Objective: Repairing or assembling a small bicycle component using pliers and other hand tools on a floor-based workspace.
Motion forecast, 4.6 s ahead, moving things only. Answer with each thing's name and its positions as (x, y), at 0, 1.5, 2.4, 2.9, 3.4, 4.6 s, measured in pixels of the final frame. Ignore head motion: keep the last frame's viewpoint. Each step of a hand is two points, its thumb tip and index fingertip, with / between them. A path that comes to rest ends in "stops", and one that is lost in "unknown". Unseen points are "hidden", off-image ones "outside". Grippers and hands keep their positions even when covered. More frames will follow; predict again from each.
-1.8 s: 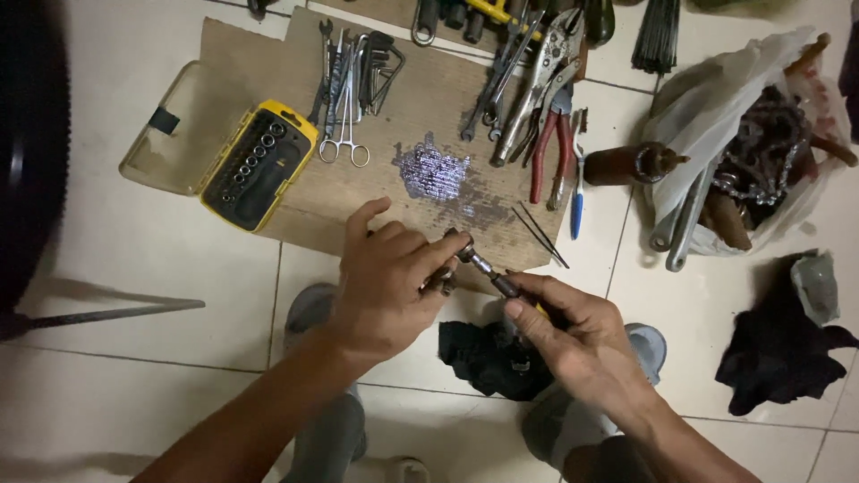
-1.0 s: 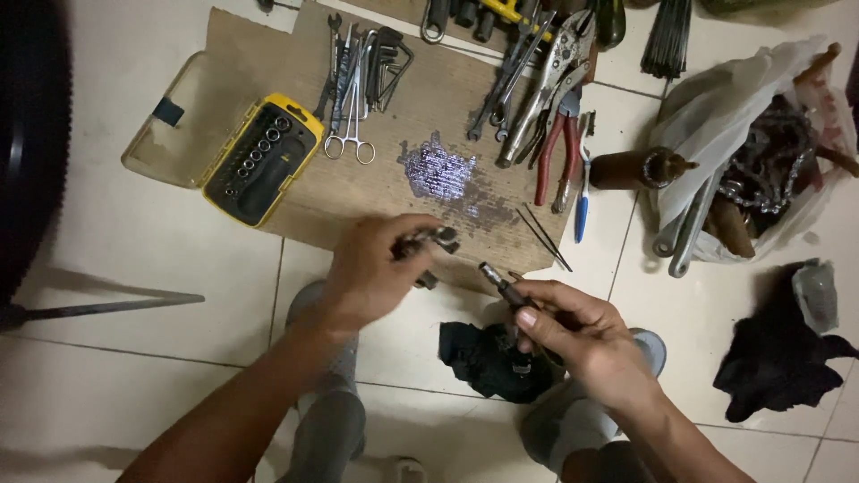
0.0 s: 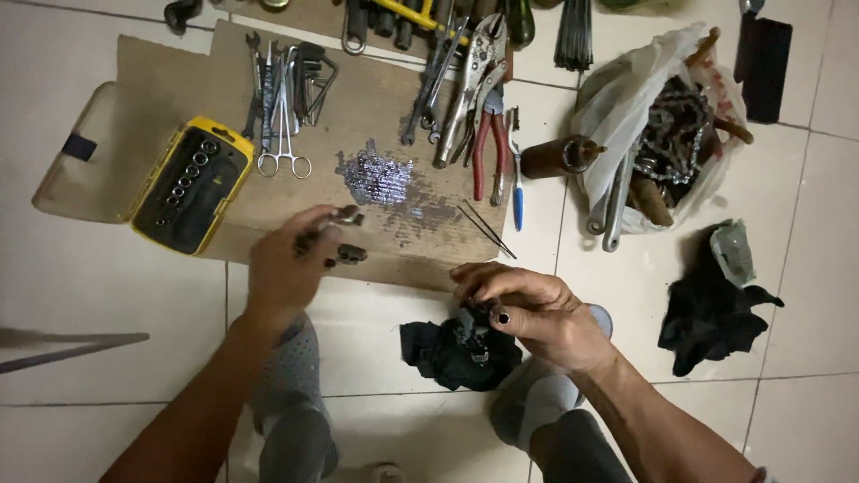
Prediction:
metal bicycle brake caliper: (330, 236) (294, 232) stops
black and yellow socket driver handle: (491, 307) (515, 303) (496, 304) (493, 308) (487, 312) (453, 318)
small silver socket: hidden (464, 280) (446, 285) (439, 293) (441, 297) hidden
left hand: (339, 227)/(335, 212) (422, 291)/(430, 280) (431, 286)/(453, 274) (437, 299)/(447, 281) (439, 303)/(443, 295) (424, 309)/(424, 319)
right hand: (491, 314)/(480, 298) (486, 307)/(481, 282) (478, 311)/(470, 292) (473, 312)/(469, 287) (469, 314)/(468, 293) (450, 332)/(444, 308)

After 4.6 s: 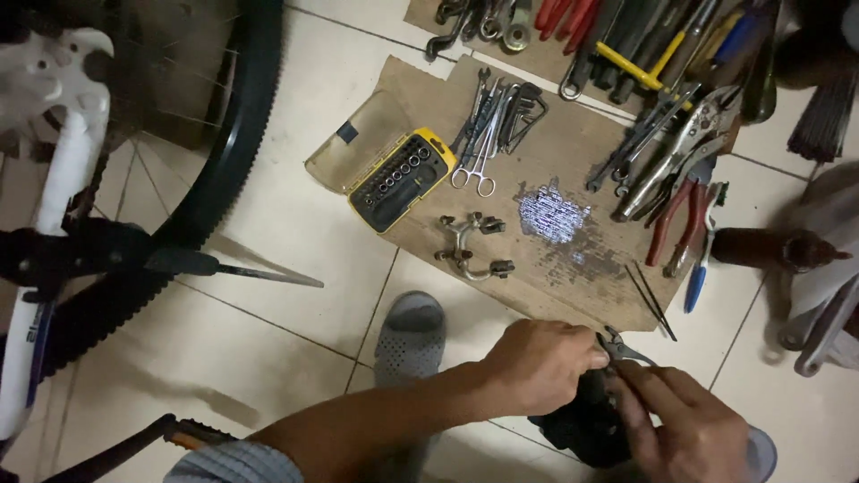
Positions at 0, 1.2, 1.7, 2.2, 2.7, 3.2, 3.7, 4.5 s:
black and yellow socket driver handle: (623, 378) (629, 376) (627, 370) (628, 366) (629, 366) (641, 366) (693, 362) (701, 370)
small dark driver bit: hidden hidden hidden hidden hidden hidden (618, 290) (652, 328)
left hand: (588, 357)/(583, 366) (533, 300)/(534, 297) (498, 251)/(501, 258) (413, 155)/(416, 148) (411, 167)/(410, 141) (410, 169)/(414, 131) (601, 282)/(615, 284) (637, 318)/(656, 315)
right hand: (616, 391)/(615, 364) (621, 387)/(618, 368) (623, 380)/(619, 367) (626, 377)/(621, 366) (627, 375)/(620, 362) (632, 370)/(626, 362) (672, 362)/(666, 343) (676, 366)/(668, 346)

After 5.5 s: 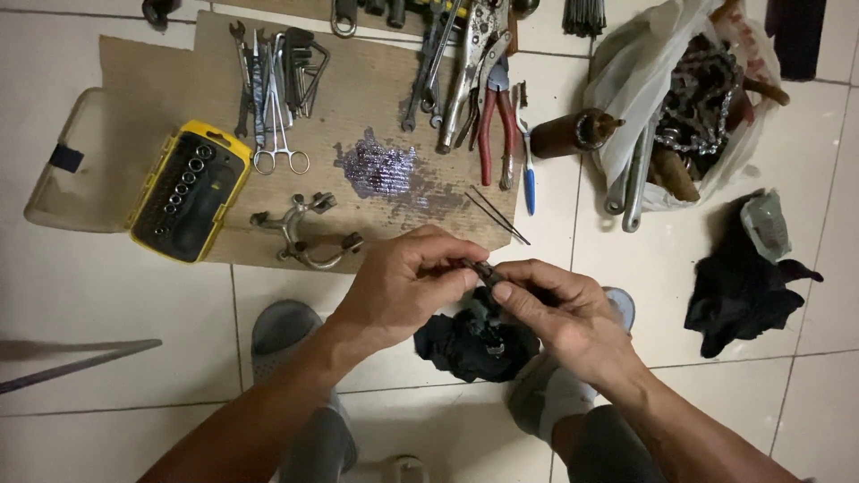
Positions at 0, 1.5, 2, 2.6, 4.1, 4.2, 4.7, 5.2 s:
black and yellow socket driver handle: (521, 288) (552, 308) (547, 307) (525, 304) (526, 311) stops
small dark driver bit: (476, 266) (412, 269) hidden hidden (409, 255) stops
left hand: (471, 272)/(484, 249) (406, 265)/(407, 268) (414, 247)/(410, 241) (465, 276)/(473, 264) (478, 286)/(484, 265) (479, 290)/(483, 264) (469, 288)/(478, 273) (474, 286)/(486, 276)
right hand: (495, 285)/(480, 276) (530, 305)/(525, 299) (530, 305)/(521, 303) (499, 306)/(486, 287) (511, 312)/(496, 293) (511, 318)/(495, 300) (511, 314)/(488, 296) (510, 313)/(489, 292)

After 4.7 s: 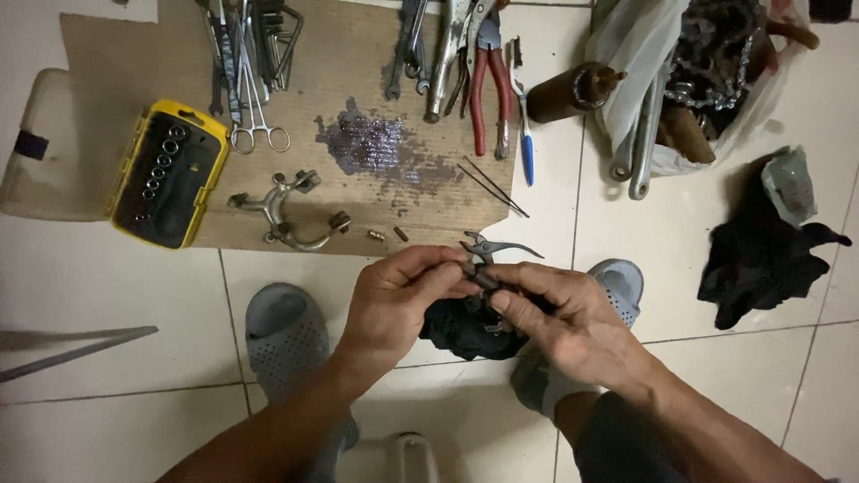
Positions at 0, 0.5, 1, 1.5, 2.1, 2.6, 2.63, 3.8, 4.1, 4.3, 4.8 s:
black and yellow socket driver handle: (517, 293) (513, 293) (527, 286) (524, 285) (511, 292) (530, 290) (529, 290) (504, 309) stops
left hand: (454, 268)/(464, 252) (459, 266)/(471, 254) (445, 246)/(459, 238) (462, 267)/(481, 251) (464, 267)/(482, 255) (478, 267)/(494, 257) (473, 265)/(488, 256) (362, 284)/(355, 272) (361, 265)/(357, 251) (366, 269)/(361, 253) (374, 252)/(370, 236)
right hand: (494, 295)/(471, 277) (492, 295)/(471, 273) (510, 288)/(489, 264) (506, 290)/(489, 266) (505, 298)/(489, 276) (512, 302)/(498, 269) (510, 300)/(496, 268) (502, 292)/(486, 285) stops

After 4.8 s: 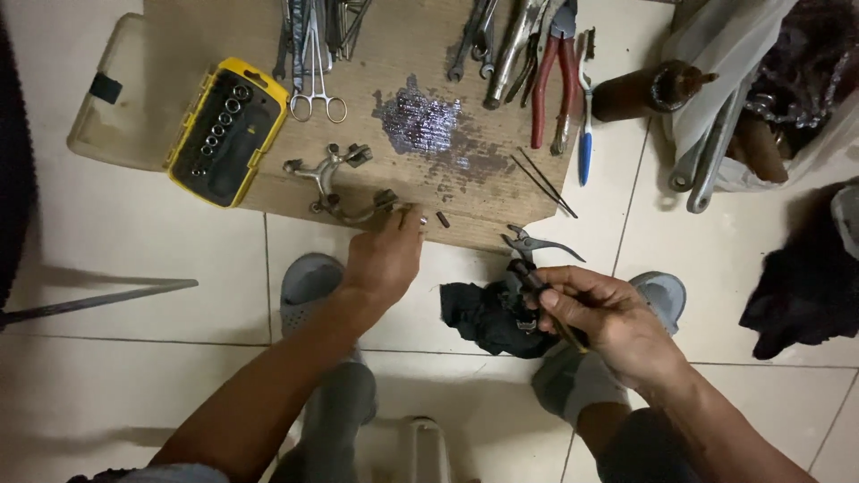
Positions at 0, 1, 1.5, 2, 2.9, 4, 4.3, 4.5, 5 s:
black and yellow socket driver handle: (550, 303) (553, 292) (559, 290) (562, 287) (557, 291) (545, 291) (544, 300) (530, 298) (547, 298)
small silver socket: (421, 220) (506, 258) (512, 263) (502, 252) (505, 269) (509, 282) hidden hidden hidden
left hand: (419, 234)/(417, 217) (499, 252)/(507, 241) (504, 257)/(508, 249) (503, 258)/(507, 244) (501, 268)/(522, 246) (499, 283)/(512, 274) (495, 286)/(504, 281) (489, 291)/(500, 290) (456, 263)/(466, 256)
right hand: (547, 293)/(533, 279) (538, 296)/(523, 276) (545, 297)/(539, 265) (545, 294)/(536, 265) (551, 293)/(538, 269) (549, 305)/(541, 278) (542, 312)/(527, 280) (545, 310)/(525, 278) (534, 308)/(522, 291)

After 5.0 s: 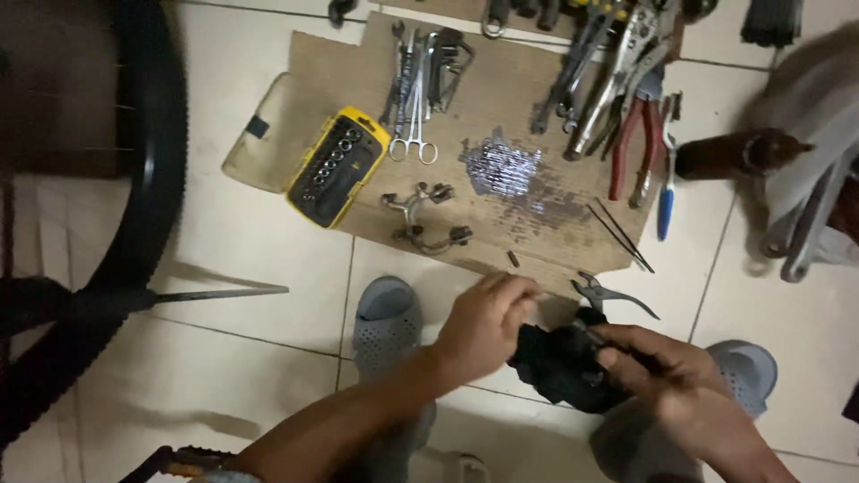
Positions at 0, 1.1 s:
left hand: (531, 304)/(540, 298) (377, 162)/(375, 156)

